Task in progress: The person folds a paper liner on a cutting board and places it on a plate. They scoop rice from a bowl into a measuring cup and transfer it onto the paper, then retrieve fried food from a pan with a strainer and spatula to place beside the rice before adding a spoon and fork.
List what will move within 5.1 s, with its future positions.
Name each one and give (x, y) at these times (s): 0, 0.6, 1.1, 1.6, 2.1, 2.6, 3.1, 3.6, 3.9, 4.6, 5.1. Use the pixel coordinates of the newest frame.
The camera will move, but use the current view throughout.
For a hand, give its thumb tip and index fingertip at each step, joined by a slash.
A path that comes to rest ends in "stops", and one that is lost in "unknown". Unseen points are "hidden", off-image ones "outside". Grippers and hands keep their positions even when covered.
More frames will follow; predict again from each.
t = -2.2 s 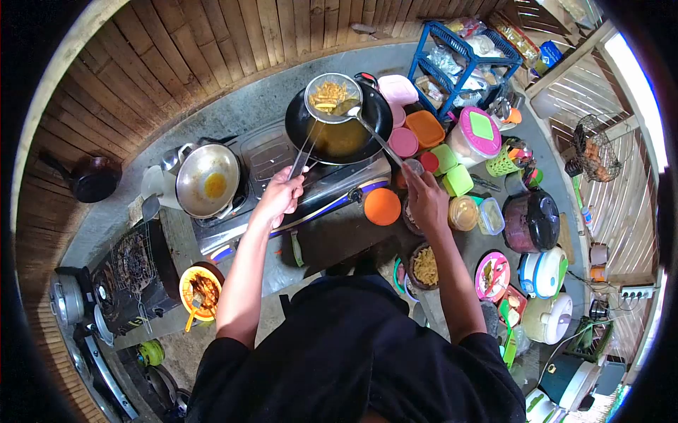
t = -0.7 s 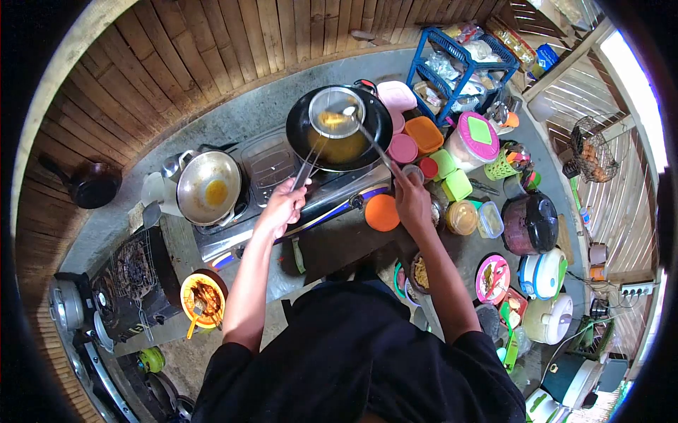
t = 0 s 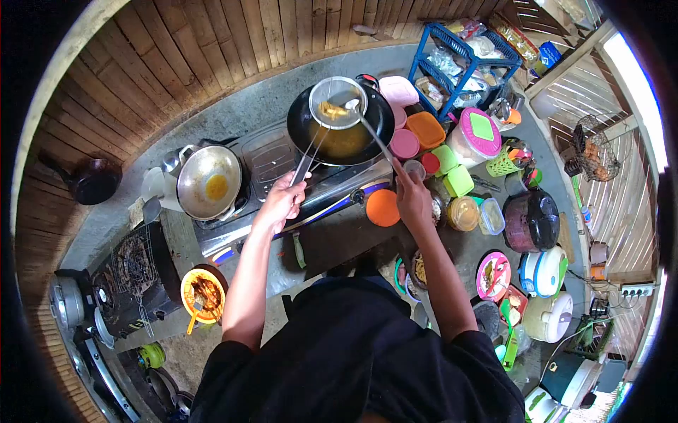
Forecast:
metal mesh strainer: (337, 104) (338, 119) (332, 118) (344, 131) (337, 125) (333, 90) (341, 122) (348, 114) (393, 123) outside outside
slotted metal spatula: (372, 132) (374, 144) (380, 142) (371, 165) (397, 149) (389, 120) (389, 136) (401, 136) (441, 175) outside outside
fried food strips: (333, 109) (336, 124) (336, 121) (348, 131) (342, 126) (335, 88) (339, 120) (346, 112) (392, 121) outside outside
left hand: (304, 181)/(309, 175) (309, 182)/(314, 177) (306, 187)/(312, 180) (316, 194)/(322, 188) (308, 189)/(313, 183) (301, 172)/(306, 165) (310, 190)/(315, 183) (320, 176)/(324, 172) (349, 203)/(356, 194) outside outside
right hand: (400, 179)/(397, 156) (398, 180)/(395, 161) (408, 180)/(404, 163) (400, 201)/(396, 185) (438, 185)/(429, 169) (426, 176)/(421, 153) (411, 173)/(411, 157) (417, 185)/(417, 172) (444, 229)/(441, 214) outside outside

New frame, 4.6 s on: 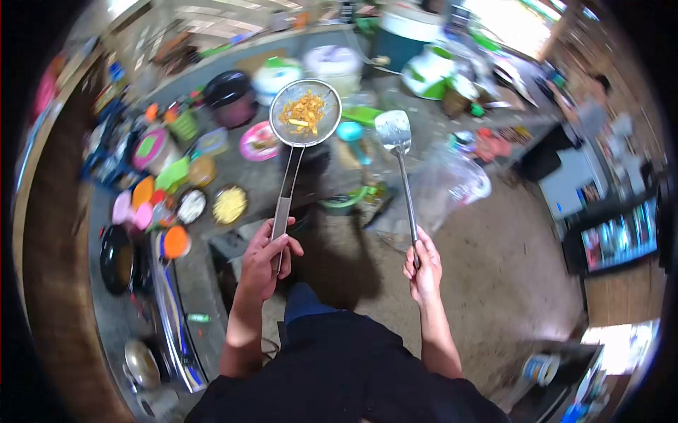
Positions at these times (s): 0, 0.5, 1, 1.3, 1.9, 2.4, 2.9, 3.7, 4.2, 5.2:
metal mesh strainer: (305, 114) (534, 152) (560, 132) (559, 122) (551, 100) (539, 89) stops
slotted metal spatula: (405, 177) (538, 243) (567, 199) (566, 178) (563, 116) (549, 98) stops
fried food strips: (303, 112) (534, 150) (559, 130) (558, 121) (551, 99) (539, 89) stops
left hand: (284, 232)/(291, 215) (497, 196)/(498, 191) (540, 156)/(540, 154) (546, 144)/(546, 142) (549, 120)/(546, 117) (541, 109)/(538, 107) stops
right hand: (418, 239)/(415, 225) (526, 281)/(525, 275) (564, 225)/(563, 221) (569, 201)/(566, 197) (571, 136)/(569, 132) (558, 114)/(556, 110) stops

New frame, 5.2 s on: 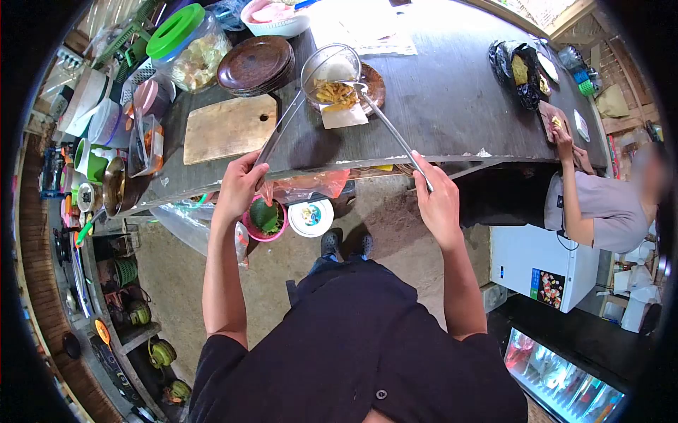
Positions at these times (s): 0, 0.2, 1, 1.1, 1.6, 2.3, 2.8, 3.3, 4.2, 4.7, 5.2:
metal mesh strainer: (331, 75) (328, 73) (326, 71) (326, 70) (328, 69) (332, 68) (338, 66) (332, 65) (331, 65) (334, 65) (340, 65)
left hand: (268, 163)/(275, 150) (267, 163)/(274, 150) (264, 160)/(270, 147) (263, 160)/(270, 145) stops

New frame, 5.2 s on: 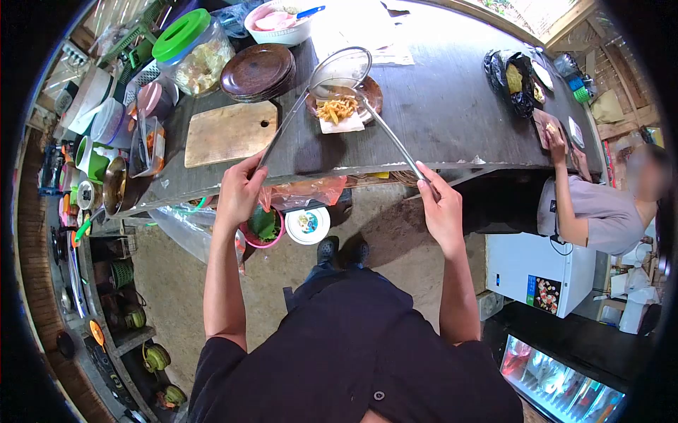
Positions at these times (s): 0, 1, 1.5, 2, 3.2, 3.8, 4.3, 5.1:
metal mesh strainer: (340, 74) (319, 63) (319, 62) (321, 63) (331, 76) (327, 71) (317, 68) (285, 89)
slotted metal spatula: (386, 128) (379, 137) (383, 143) (383, 149) (392, 113) (390, 134) (402, 129) (366, 124)
left hand: (263, 167)/(267, 148) (254, 165)/(255, 148) (255, 166)/(256, 149) (256, 166)/(258, 150) (267, 177)/(271, 155) (270, 175)/(274, 158) (266, 179)/(270, 159) (285, 211)/(288, 204)
right hand: (422, 181)/(421, 163) (419, 187)/(417, 168) (421, 194)/(419, 174) (425, 197)/(423, 179) (428, 177)/(430, 159) (424, 183)/(425, 164) (435, 186)/(437, 169) (408, 187)/(404, 170)

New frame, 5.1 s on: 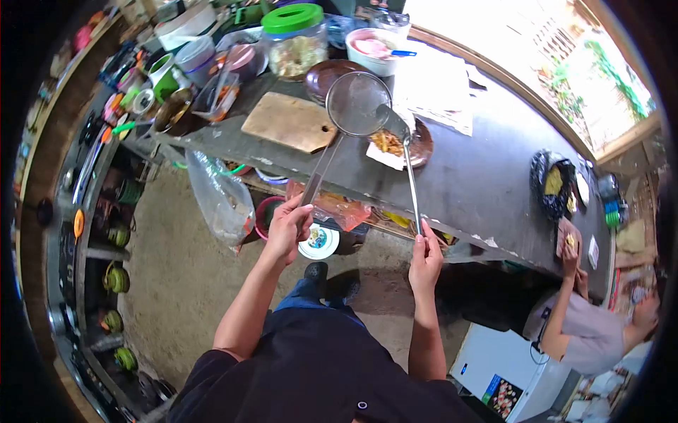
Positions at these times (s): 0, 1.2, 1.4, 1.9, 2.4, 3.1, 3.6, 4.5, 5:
metal mesh strainer: (358, 105) (70, 262) (63, 233) (57, 189) (57, 149) (74, 129) (78, 124) (80, 130) hidden
slotted metal spatula: (409, 166) (106, 211) (97, 188) (82, 156) (80, 132) (83, 124) (84, 126) (86, 128) hidden
left hand: (310, 203)/(316, 198) (101, 299)/(101, 295) (86, 268)/(87, 264) (70, 217)/(71, 215) (63, 173)/(61, 172) (77, 145)/(75, 145) (81, 147)/(77, 144) (94, 178)/(96, 175) (109, 205)/(112, 203)
right hand: (420, 234)/(424, 218) (123, 228)/(127, 219) (109, 201)/(113, 193) (91, 163)/(93, 158) (87, 139)/(87, 133) (89, 126)/(87, 122) (89, 130)/(89, 124) (117, 180)/(122, 177) (129, 282)/(133, 283)

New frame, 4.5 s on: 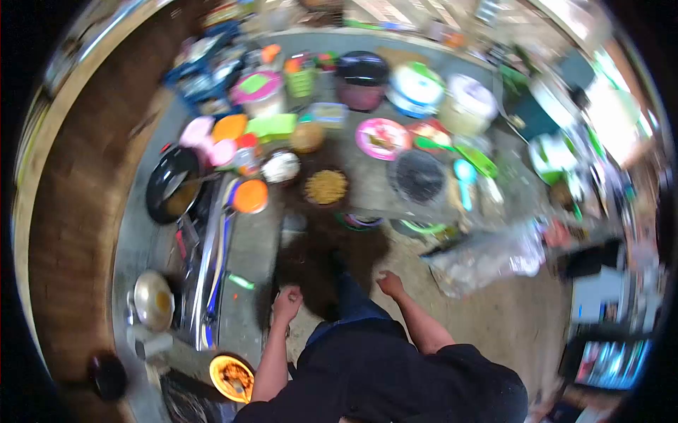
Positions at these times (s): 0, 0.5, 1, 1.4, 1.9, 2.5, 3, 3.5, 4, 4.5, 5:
left hand: (300, 293)/(297, 286) (347, 324)/(346, 318) (488, 325)/(488, 319) (513, 302)/(511, 300) (558, 273)/(556, 270) (598, 252)/(597, 249) (609, 207)/(606, 201) (607, 199)/(602, 198) (610, 200)/(606, 199) (610, 201)/(605, 197) (610, 192)/(608, 188)
right hand: (375, 278)/(379, 270) (435, 389)/(434, 387) (467, 395)/(465, 393) (518, 366)/(516, 365) (552, 339)/(551, 338) (603, 266)/(602, 264) (613, 212)/(612, 208) (608, 201)/(605, 196) (609, 201)/(607, 195) (612, 201)/(610, 196) (610, 189)/(609, 185)

